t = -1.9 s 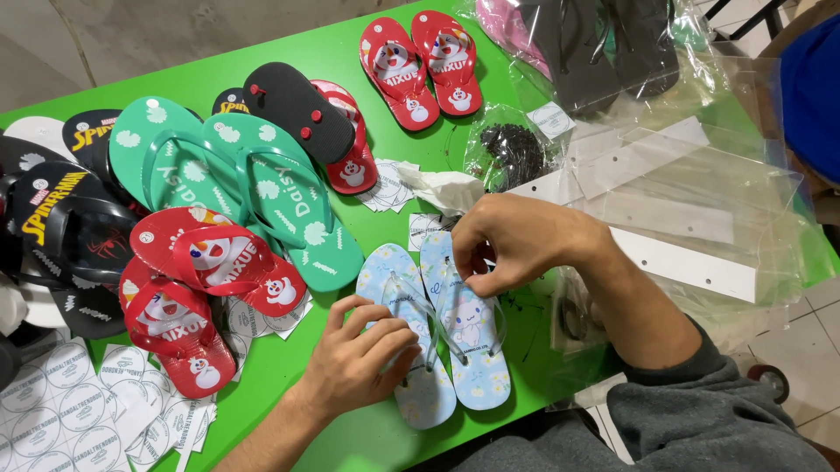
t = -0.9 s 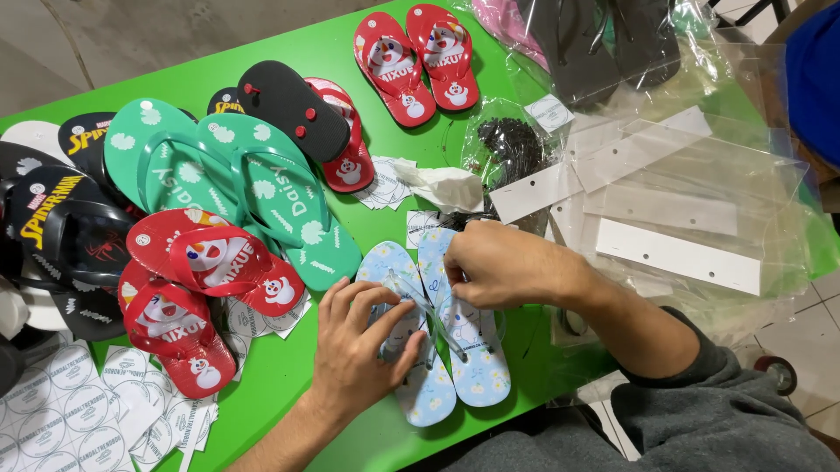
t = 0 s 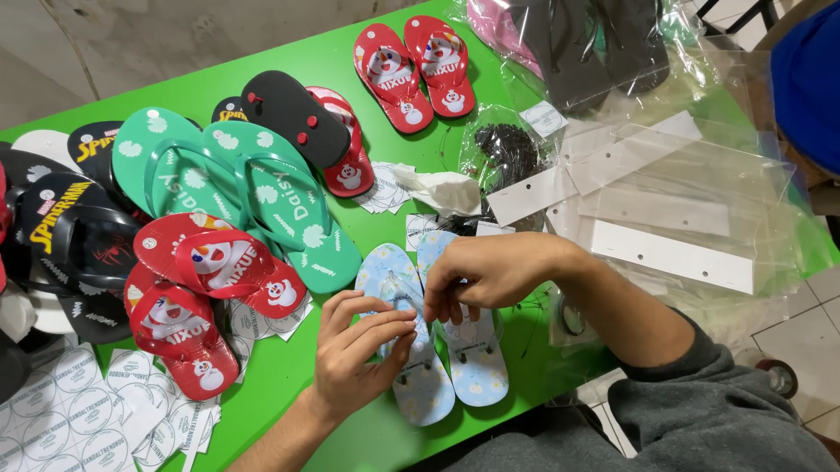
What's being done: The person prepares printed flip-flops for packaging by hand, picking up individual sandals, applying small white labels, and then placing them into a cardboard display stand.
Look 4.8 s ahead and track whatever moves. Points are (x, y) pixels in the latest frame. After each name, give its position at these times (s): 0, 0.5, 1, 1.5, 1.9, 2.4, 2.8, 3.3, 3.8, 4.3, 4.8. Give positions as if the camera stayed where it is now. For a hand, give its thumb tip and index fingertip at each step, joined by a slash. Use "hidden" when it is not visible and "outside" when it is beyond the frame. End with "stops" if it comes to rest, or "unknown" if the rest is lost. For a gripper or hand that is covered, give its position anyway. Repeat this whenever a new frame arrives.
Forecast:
thin black string fastener: (416, 319) (414, 323) (416, 297) (413, 294) (412, 297) (407, 303) stops
left hand: (412, 331)/(411, 327) (401, 332)/(394, 339) (412, 315)/(411, 296) (413, 305)/(407, 296) (405, 304)/(402, 291) (406, 312)/(389, 293) (405, 311)/(392, 297) stops
right hand: (469, 290)/(432, 326) (416, 329)/(420, 329) (417, 301)/(407, 276) (416, 290)/(409, 284) (416, 291)/(417, 289) (412, 300)/(409, 295) (411, 301)/(408, 296) (411, 299)/(408, 296) (410, 301)/(409, 297) (412, 304)/(412, 297) (410, 300)/(404, 293)

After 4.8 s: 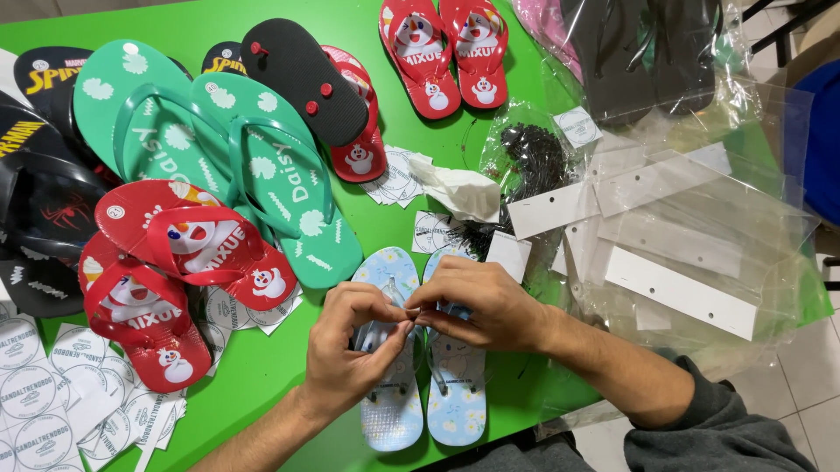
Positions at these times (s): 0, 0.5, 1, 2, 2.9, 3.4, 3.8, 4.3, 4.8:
clear plastic bag with white header: (690, 250) (690, 250) (690, 250) (690, 250) (690, 250) (709, 250) (707, 231) (701, 208) (742, 95)
left hand: (407, 319)/(394, 315) (405, 326)/(370, 332) (403, 321)/(378, 322) (384, 329)/(380, 316) (379, 334)/(382, 327) stops
right hand: (417, 316)/(411, 308) (417, 316)/(417, 314) (423, 305)/(418, 299) (520, 243)/(522, 202) (547, 208)/(538, 178) (620, 299)/(636, 247) (636, 289)/(645, 246) (695, 247)/(670, 225) outside

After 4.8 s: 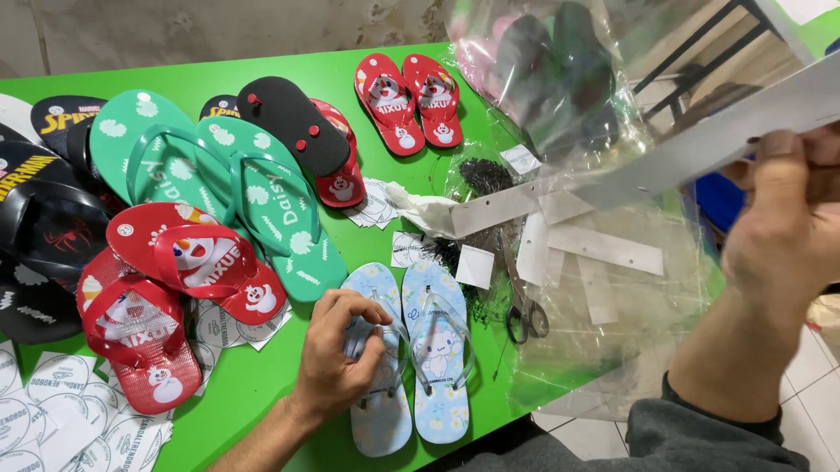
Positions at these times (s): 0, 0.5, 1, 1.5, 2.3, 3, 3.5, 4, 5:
clear plastic bag with white header: (630, 125) (374, 233) (365, 219) (378, 209) (390, 206) (389, 207) (377, 216) (383, 204) (386, 200)
left hand: (372, 336)/(377, 326) (378, 329)/(354, 293) (350, 315)/(340, 293) (340, 293)/(326, 272) (347, 300)/(337, 289) (346, 293)/(313, 278) (326, 305)/(333, 322) (336, 284)/(352, 282) (334, 275)/(341, 270)
right hand: (784, 135)/(774, 136) (468, 233)/(484, 193) (460, 240)/(468, 189) (455, 251)/(463, 207) (474, 249)/(466, 239) (457, 261)/(458, 249) (455, 265)/(451, 259) (443, 274)/(453, 239) (410, 363)/(434, 352)

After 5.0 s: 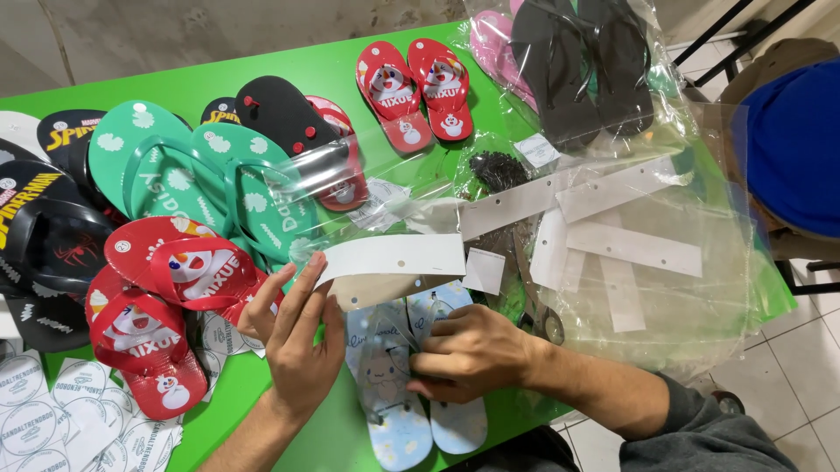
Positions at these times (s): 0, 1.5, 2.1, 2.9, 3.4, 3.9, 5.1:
pair of light blue printed flip-flops: (409, 367) (423, 349) (418, 326) (419, 322) (416, 319) (401, 309) (391, 295)
clear plastic bag with white header: (374, 216) (354, 232) (358, 236) (358, 226) (354, 226) (339, 217) (352, 210)
left hand: (327, 292)/(335, 285) (401, 337)/(411, 318) (402, 344)/(421, 315) (388, 328)/(406, 303) (379, 322)/(397, 297) (340, 332)/(369, 299) (412, 379)/(376, 307)
right hand: (408, 382)/(435, 370) (426, 350)/(461, 361) (414, 333)/(439, 335) (482, 407)/(427, 267) (473, 405)/(424, 280) (456, 396)/(424, 286) (453, 370)/(426, 267)

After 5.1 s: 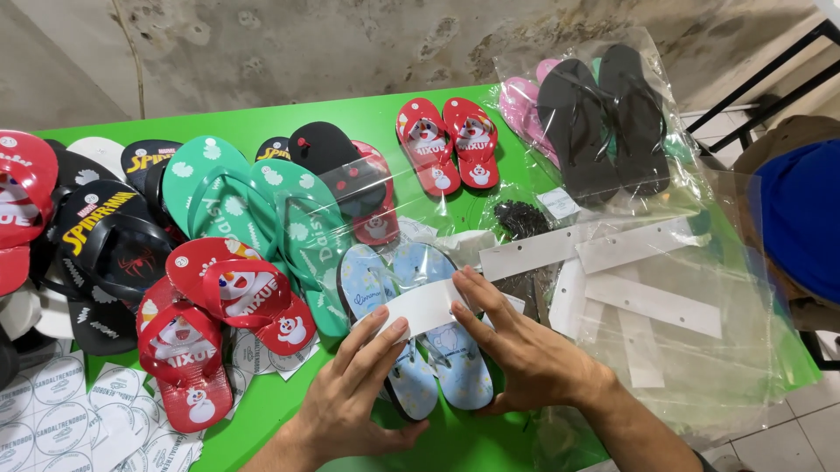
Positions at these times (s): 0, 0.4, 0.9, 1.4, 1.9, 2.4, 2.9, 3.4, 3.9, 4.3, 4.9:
pair of light blue printed flip-flops: (415, 330) (413, 307) (421, 306) (414, 282) (414, 270) (414, 273) (416, 282) (412, 275) (422, 273) (423, 268) (429, 259)
clear plastic bag with white header: (387, 246) (393, 252) (403, 257) (408, 269) (409, 276) (411, 277) (413, 288) (411, 282) (424, 284) (427, 281) (428, 271)
left hand: (431, 416)/(404, 340) (424, 399)/(409, 345) (420, 402)/(417, 356) (411, 392)/(422, 381) (411, 400)/(413, 399) (409, 390)/(428, 376) (418, 407)/(431, 395) (408, 388)/(422, 371) (417, 400)/(417, 381) (411, 393)/(411, 385) (394, 387)/(426, 365)
right hand: (469, 411)/(454, 304) (479, 385)/(461, 300) (463, 393)/(462, 305) (462, 373)/(457, 311) (473, 344)/(468, 344) (463, 351)/(462, 343) (471, 362)/(463, 357) (475, 356)/(469, 324) (486, 332)/(492, 302) (500, 322)/(496, 301) (436, 431)/(446, 427)

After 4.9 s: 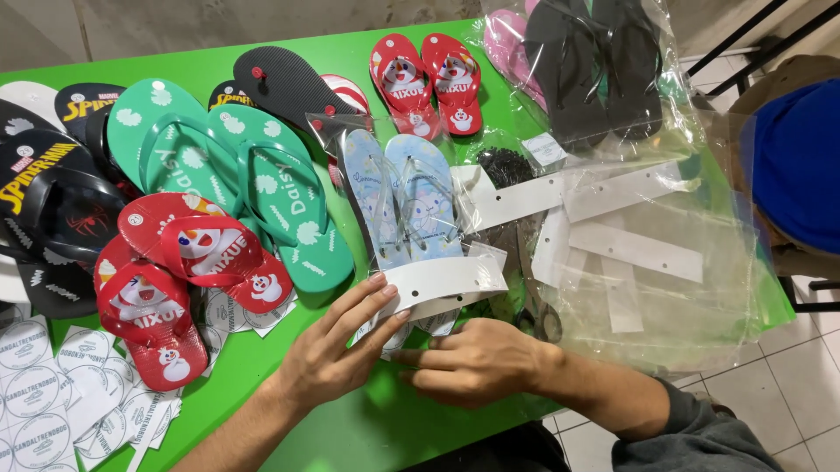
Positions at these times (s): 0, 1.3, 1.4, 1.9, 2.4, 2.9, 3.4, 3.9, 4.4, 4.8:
white square logo label: (437, 324) (415, 357) (422, 340) (425, 342) (412, 320) hidden hidden hidden (389, 269) (380, 270)
left hand: (371, 337)/(403, 314) (375, 342)/(402, 313) (374, 338)/(400, 311) (370, 335)/(397, 309) (371, 339)/(395, 308) (374, 337)/(404, 312) (377, 336)/(403, 312) (376, 338)/(406, 317) (380, 335)/(399, 327) (381, 332)/(391, 331)
right hand: (415, 378)/(425, 374) (418, 363)/(425, 353) (434, 356)/(434, 344) (440, 346)/(439, 339) (431, 330)/(423, 326) (421, 318)/(447, 296) (422, 318)/(449, 315) (423, 307)/(424, 291) (420, 318)/(428, 305) (440, 328)/(451, 334)

